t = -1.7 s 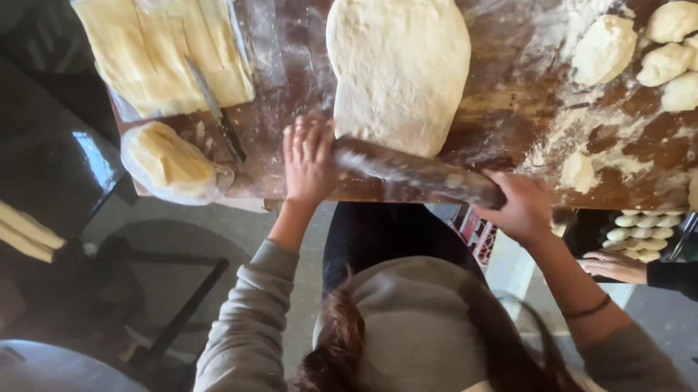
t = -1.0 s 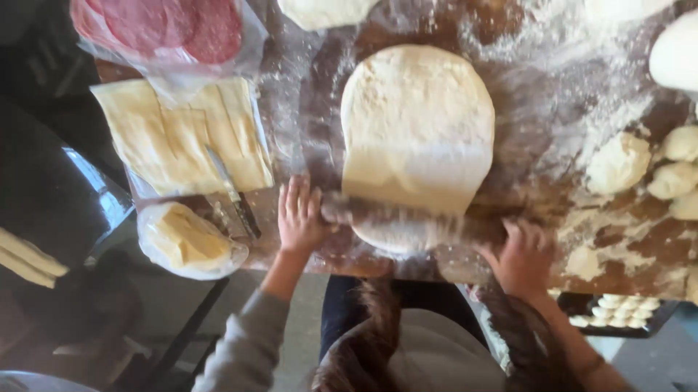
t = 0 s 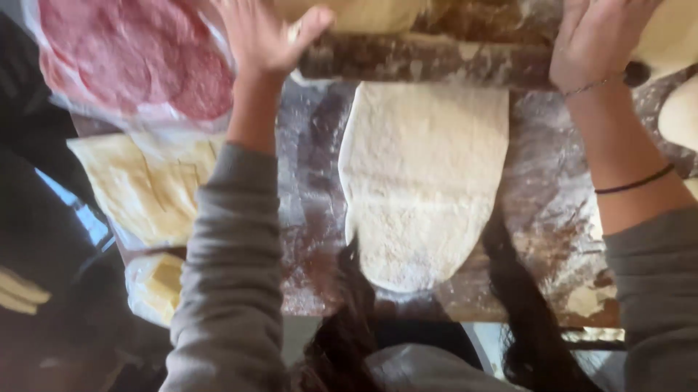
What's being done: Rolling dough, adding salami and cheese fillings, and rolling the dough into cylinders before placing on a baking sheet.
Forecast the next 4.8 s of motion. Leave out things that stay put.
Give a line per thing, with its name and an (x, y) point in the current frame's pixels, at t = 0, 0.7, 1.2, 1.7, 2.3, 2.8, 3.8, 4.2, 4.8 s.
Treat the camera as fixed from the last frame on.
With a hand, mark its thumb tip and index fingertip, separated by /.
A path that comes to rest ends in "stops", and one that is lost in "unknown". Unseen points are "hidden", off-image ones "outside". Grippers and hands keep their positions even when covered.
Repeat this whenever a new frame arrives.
wooden rolling pin: (436, 61) (424, 232) (417, 260) (413, 271) (433, 132) (468, 65) (421, 253) (450, 279) (554, 247)
flat oval dough sheet: (423, 163) (428, 172) (433, 210) (427, 199) (430, 176) (436, 163) (440, 218) (440, 228) (412, 189)
left hand: (332, 46)/outside (369, 290)/(307, 230) (373, 317)/(313, 267) (351, 305)/(322, 279) (367, 130)/(295, 45) (390, 40)/outside (371, 290)/(312, 239) (401, 270)/(360, 207) (500, 142)/(535, 85)
right hand: (568, 22)/outside (495, 271)/(531, 238) (482, 306)/(516, 265) (478, 317)/(499, 284) (546, 122)/(605, 89) (639, 14)/outside (503, 271)/(531, 239) (481, 354)/(507, 340) (459, 293)/(498, 281)

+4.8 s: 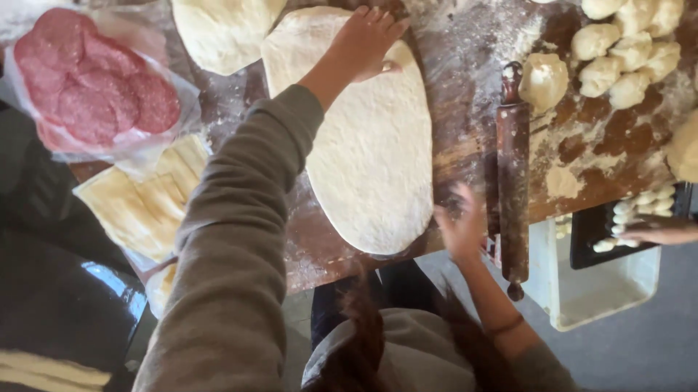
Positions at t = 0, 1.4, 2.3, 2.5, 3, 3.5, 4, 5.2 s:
wooden rolling pin: (513, 187) (513, 187) (513, 187) (513, 187) (471, 192) (375, 109) (367, 119) (366, 81)
flat oval dough sheet: (358, 133) (462, 86) (398, 133) (409, 151) (411, 152) (371, 99) (379, 106) (386, 87)
left hand: (404, 68)/(408, 16) (347, 59)/(344, 56) (393, 197)/(370, 200) (387, 204)/(363, 204) (398, 232)/(364, 218) (322, 136)/(247, 103) (325, 164)/(280, 142) (312, 126)/(258, 107)
right hand: (437, 210)/(464, 186) (446, 192)/(450, 182) (439, 192)/(452, 178) (473, 222)/(489, 201) (531, 234)/(538, 203) (437, 31)/outside (451, 96)/(465, 47) (449, 42)/(464, 20)

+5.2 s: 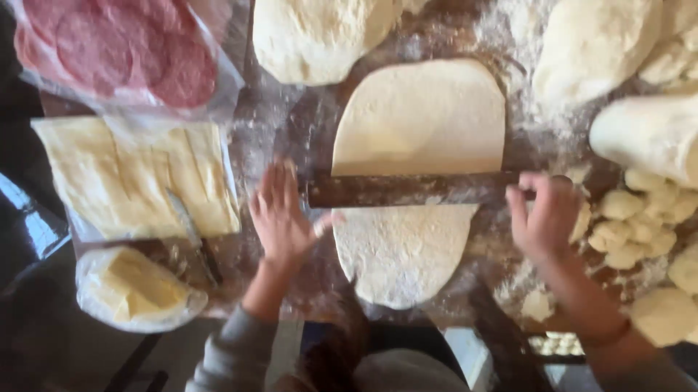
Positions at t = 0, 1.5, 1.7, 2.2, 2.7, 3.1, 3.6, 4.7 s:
wooden rolling pin: (414, 189) (484, 194) (520, 228) stops
left hand: (338, 209)/(281, 153) (260, 261)/(221, 235) (192, 205)/(155, 189) (40, 55)/(19, 47) outside outside outside (213, 241)/(239, 211)
right hand: (504, 185)/(522, 167) (454, 259)/(486, 244) (409, 221)/(435, 204) outside outside outside outside (263, 250)/(266, 219)

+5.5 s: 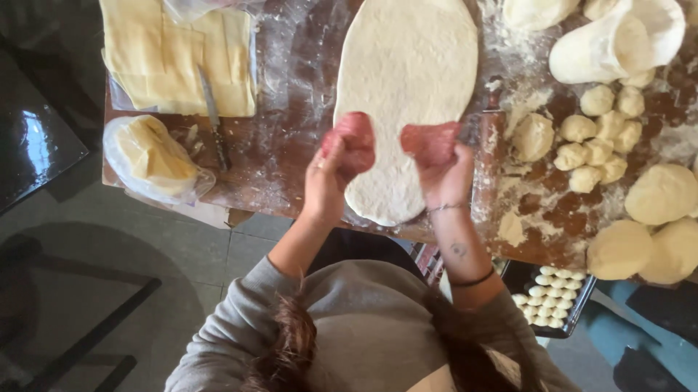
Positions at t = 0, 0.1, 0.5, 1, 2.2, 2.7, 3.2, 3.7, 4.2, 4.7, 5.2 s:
round salami slice: (430, 142) (443, 122) (415, 27) (421, 29) stops
round salami slice: (351, 143) (328, 134) (303, 144) (365, 122) (409, 97) stops
round salami slice: hidden hidden hidden hidden outside outside (355, 119) (415, 138) (400, 133) stops
round salami slice: outside outside outside hidden outside outside (285, 154) (377, 197) (404, 192) (384, 190) (402, 175)
left hand: (338, 139)/(349, 133) (315, 129)/(325, 120) (298, 134)/(303, 130) (354, 107)/(360, 109) outside outside (286, 157)/(288, 154) (374, 192)/(373, 188) (345, 185)/(336, 180) (265, 210)/(258, 207) (190, 168)/(155, 151)
right hand: (454, 138)/(440, 129) (474, 120)/(457, 108) (423, 30)/(426, 30) (375, 99)/(370, 101) outside outside (355, 106)/(362, 94) (419, 149)/(442, 132) (409, 190)/(420, 179) (389, 193)/(400, 178) (277, 185)/(289, 171)

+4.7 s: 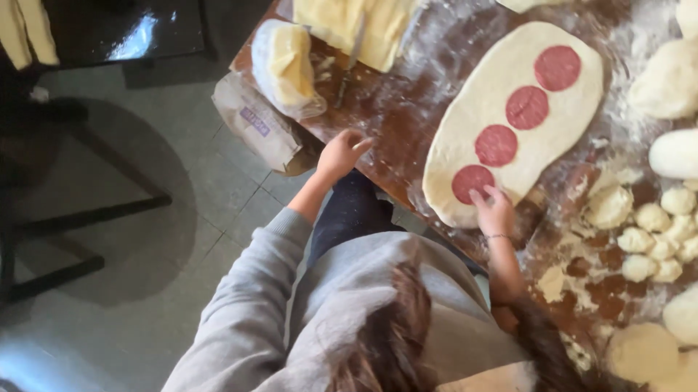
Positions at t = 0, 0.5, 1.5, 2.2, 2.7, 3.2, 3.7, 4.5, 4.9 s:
round salami slice: (473, 184) (500, 170) stops
black-handled knife: (351, 61) (351, 61) (524, 219) (540, 221) (384, 125) (340, 66) (347, 51) (374, 94) (354, 85)
cheese block in plastic wrap: (286, 68) (286, 68) (286, 68) (286, 68) (310, 63) (307, 47) (314, 51) (339, 65) (335, 61)
small cheese wedge: hidden hidden (589, 75) (590, 40) stops
left hand: (370, 140)/(361, 137) (337, 67)/(322, 36) (588, 86)/(581, 70) (493, 108)/(498, 64) (319, 91)/(300, 10) (302, 83)/(271, 13) (301, 62)/(291, 25) (327, 97)/(308, 39) (330, 91)/outside
right hand: (472, 191)/(488, 185) (391, 126)/(403, 122) (501, 224)/(499, 220) (522, 234)/(520, 226) (376, 131)/(382, 134) (321, 56)/(321, 63) (325, 49)/(326, 61) (361, 101)/(371, 97) (343, 91)/(352, 87)

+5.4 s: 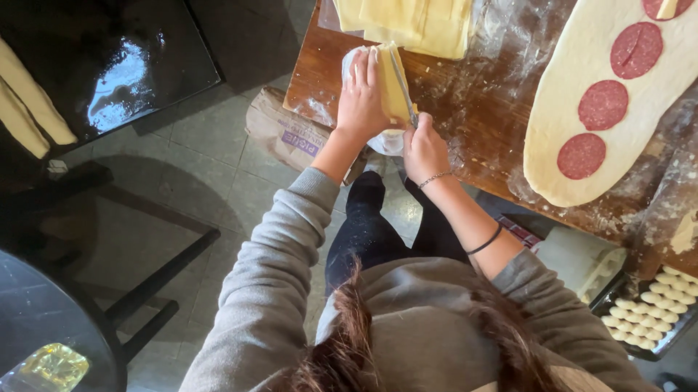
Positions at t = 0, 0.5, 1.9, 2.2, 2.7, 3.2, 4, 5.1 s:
black-handled knife: (411, 111) (406, 108) (430, 103) (455, 106) (419, 117) (403, 114) (459, 66) (685, 168)
cheese block in plastic wrap: (377, 91) (371, 84) (376, 92) (384, 95) (376, 95) (381, 89) (392, 88) (427, 102)
thick cheese slice: hidden hidden (410, 83) (429, 78) (414, 90) (414, 89) (420, 73) (595, 151)
left hand: (402, 123)/(369, 47) (398, 123)/(367, 51) (392, 121)/(370, 55) (389, 126)/(379, 55) (391, 126)/(378, 57) (393, 115)/(376, 53) (419, 71)/(388, 17) (599, 113)/(623, 113)
right hand: (409, 127)/(420, 118) (404, 122)/(419, 122) (440, 118)/(444, 107) (459, 118)/(470, 115) (417, 131)/(427, 134) (401, 123)/(407, 135) (430, 92)/(454, 87) (605, 167)/(660, 164)

